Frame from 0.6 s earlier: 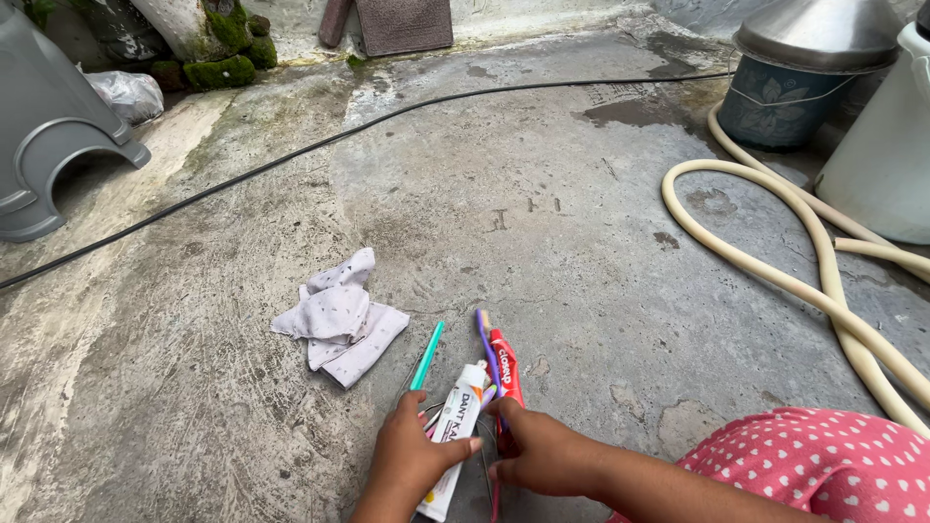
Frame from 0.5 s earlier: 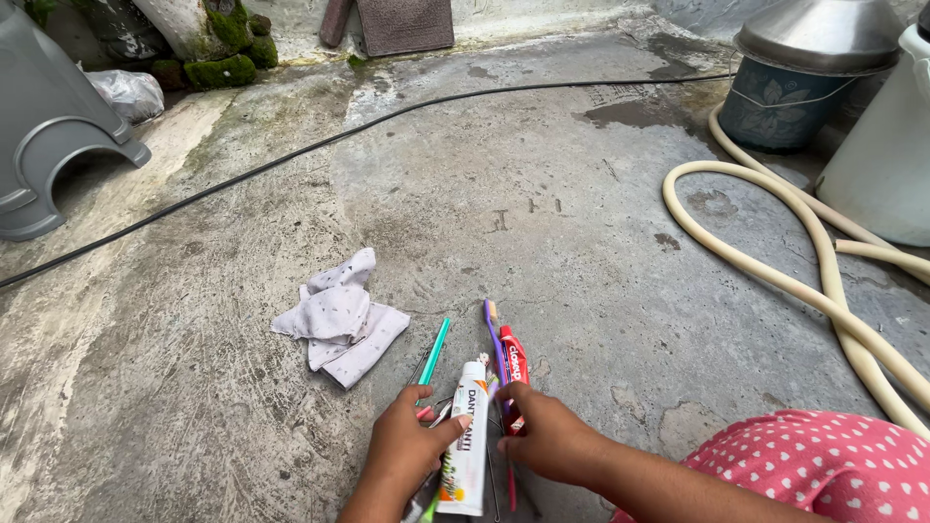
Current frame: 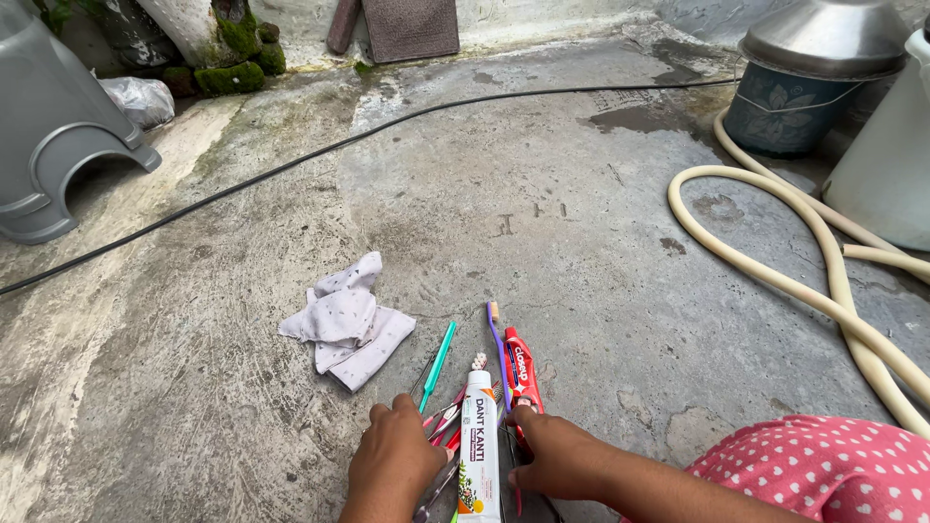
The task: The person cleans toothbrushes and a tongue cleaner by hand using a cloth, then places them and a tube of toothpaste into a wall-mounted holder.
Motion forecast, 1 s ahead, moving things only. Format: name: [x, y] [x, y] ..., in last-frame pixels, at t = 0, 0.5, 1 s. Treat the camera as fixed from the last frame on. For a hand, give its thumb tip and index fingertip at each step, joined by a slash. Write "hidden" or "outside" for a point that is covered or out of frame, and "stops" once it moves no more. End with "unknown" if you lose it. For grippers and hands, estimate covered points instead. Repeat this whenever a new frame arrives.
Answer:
bunch of toothbrushes, tongue cleaners and toothpaste tubes: [478, 423] [469, 415] [469, 393]
left hand: [442, 457]/[407, 417] [446, 441]/[416, 409] [459, 327]/[423, 303]
right hand: [513, 481]/[510, 427] [511, 436]/[503, 410] [564, 296]/[539, 288]

